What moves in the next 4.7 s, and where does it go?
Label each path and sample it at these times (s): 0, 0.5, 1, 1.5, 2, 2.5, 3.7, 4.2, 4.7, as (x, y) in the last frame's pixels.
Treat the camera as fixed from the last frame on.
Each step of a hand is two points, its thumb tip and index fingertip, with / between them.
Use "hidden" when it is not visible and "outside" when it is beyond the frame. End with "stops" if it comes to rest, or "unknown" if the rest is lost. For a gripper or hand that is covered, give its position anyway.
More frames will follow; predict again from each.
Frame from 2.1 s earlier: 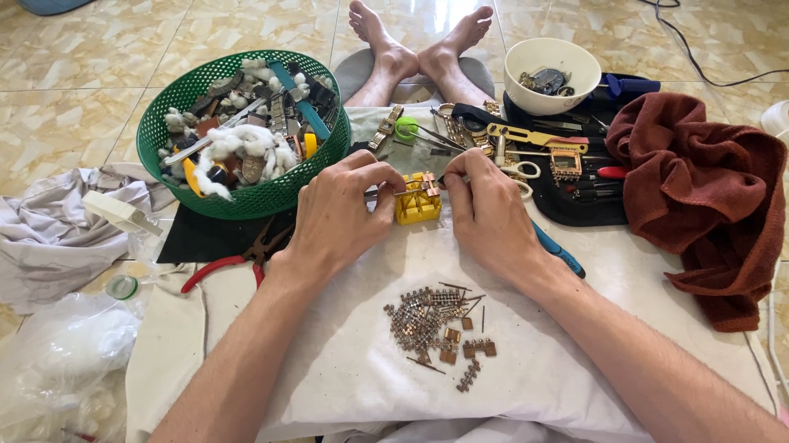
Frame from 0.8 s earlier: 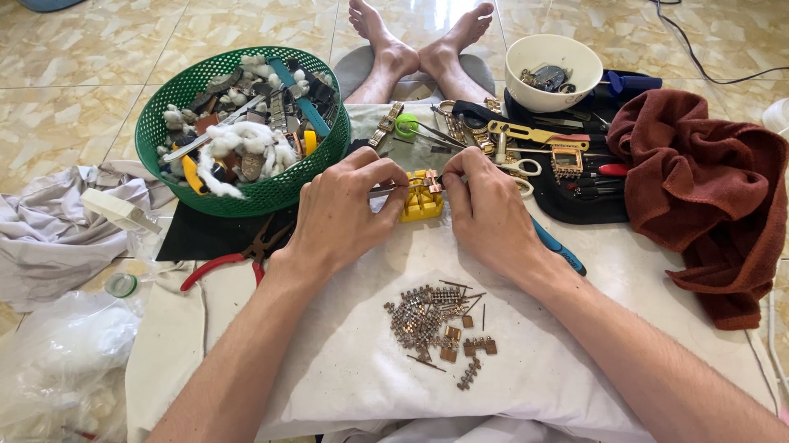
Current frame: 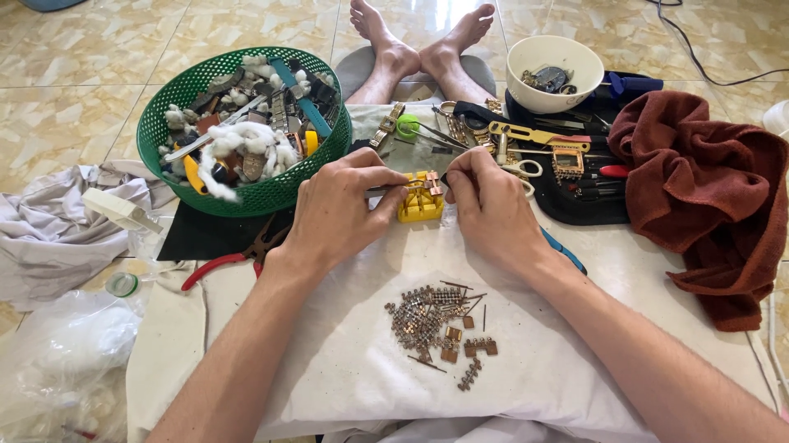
left hand: (400, 189)/(404, 183) (400, 193)/(410, 183) (404, 199)/(414, 188) stops
right hand: (455, 176)/(450, 181) (460, 180)/(445, 171) (455, 180)/(454, 162) (451, 183)/(454, 164) (451, 184)/(456, 170) stops

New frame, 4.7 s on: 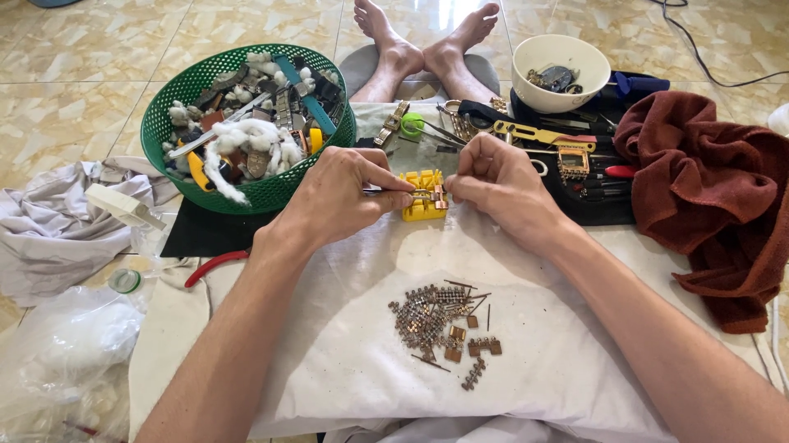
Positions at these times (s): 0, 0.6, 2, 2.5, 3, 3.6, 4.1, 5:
right hand: (450, 187)/(455, 172) (445, 181)/(455, 170) (456, 177)/(460, 161) (466, 166)/(458, 155) (462, 182)/(453, 171) (456, 184)/(453, 175) (451, 185)/(445, 176) (452, 184)/(441, 179)

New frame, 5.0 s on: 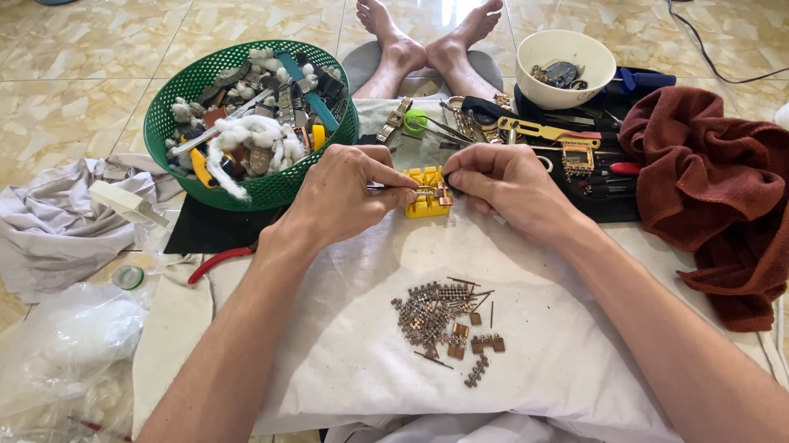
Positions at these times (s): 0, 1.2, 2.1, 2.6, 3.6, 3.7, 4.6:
right hand: (455, 182)/(443, 176) (453, 181)/(450, 173) (456, 181)/(454, 170) (455, 182)/(451, 173) (457, 183)/(454, 174) (454, 179)/(449, 169) (462, 176)/(458, 167)

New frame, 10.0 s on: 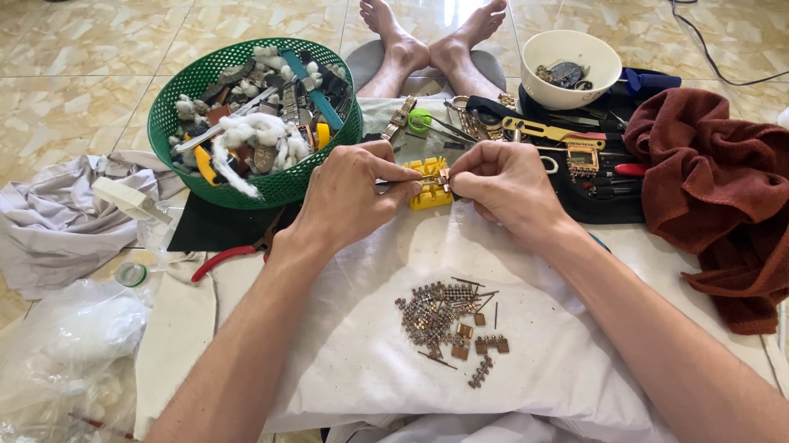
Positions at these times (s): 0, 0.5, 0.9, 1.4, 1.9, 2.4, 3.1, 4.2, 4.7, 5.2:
small black sanding piece: (456, 194) (461, 187) (456, 196) (455, 191) (462, 187) (458, 199) (466, 204) (474, 189) stops
right hand: (458, 185)/(452, 172) (463, 177)/(456, 164) (457, 185)/(450, 172) (456, 180)/(449, 166) (469, 176)/(458, 161) (460, 186)/(452, 176) (469, 194)/(462, 186) (527, 159)/(527, 153) (521, 155)/(525, 153) (516, 150)/(519, 146)

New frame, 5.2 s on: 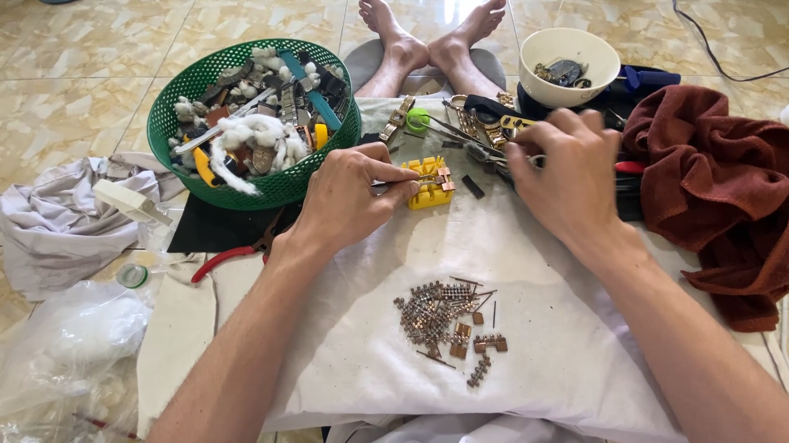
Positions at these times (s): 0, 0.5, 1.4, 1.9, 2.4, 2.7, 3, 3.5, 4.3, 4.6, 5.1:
yellow watch band holder block: (428, 185) (427, 185) (422, 167) (420, 159) (421, 159) (422, 160) (422, 159) (415, 163) (438, 160) (429, 165) (414, 174)
rose-gold watch clasp: (444, 178) (442, 179) (432, 156) (427, 145) (427, 145) (429, 146) (429, 146) hidden hidden hidden hidden
dark metal tweezers: (387, 183) (387, 184) (385, 168) (386, 162) (386, 162) (387, 164) (385, 165) hidden hidden hidden (386, 171)
silver metal tweezers: (455, 132) (454, 133) (457, 126) (453, 125) (453, 127) (455, 128) (454, 124) (368, 136) (341, 141) (331, 143) (383, 135)
white cotton ball: hidden hidden hidden hidden hidden hidden hidden hidden hidden (306, 195) (298, 235)
left hand: (409, 186)/(422, 173) (408, 187)/(421, 173) (403, 168)/(412, 154) (404, 157)/(411, 146) (408, 156)/(409, 143) (409, 158)/(409, 144) (410, 156)/(409, 143) (391, 162)/(392, 161) (393, 158)/(375, 159) (402, 170)/(388, 166) (404, 165)/(403, 151)
right hand: (515, 150)/(518, 146) (452, 144)/(461, 132) (458, 131)/(457, 121) (457, 126)/(455, 120) (454, 132)/(456, 125) (461, 136)/(465, 127) (461, 133)/(463, 124) (380, 144)/(377, 133) (333, 148)/(333, 149) (351, 144)/(347, 141) (407, 145)/(402, 135)

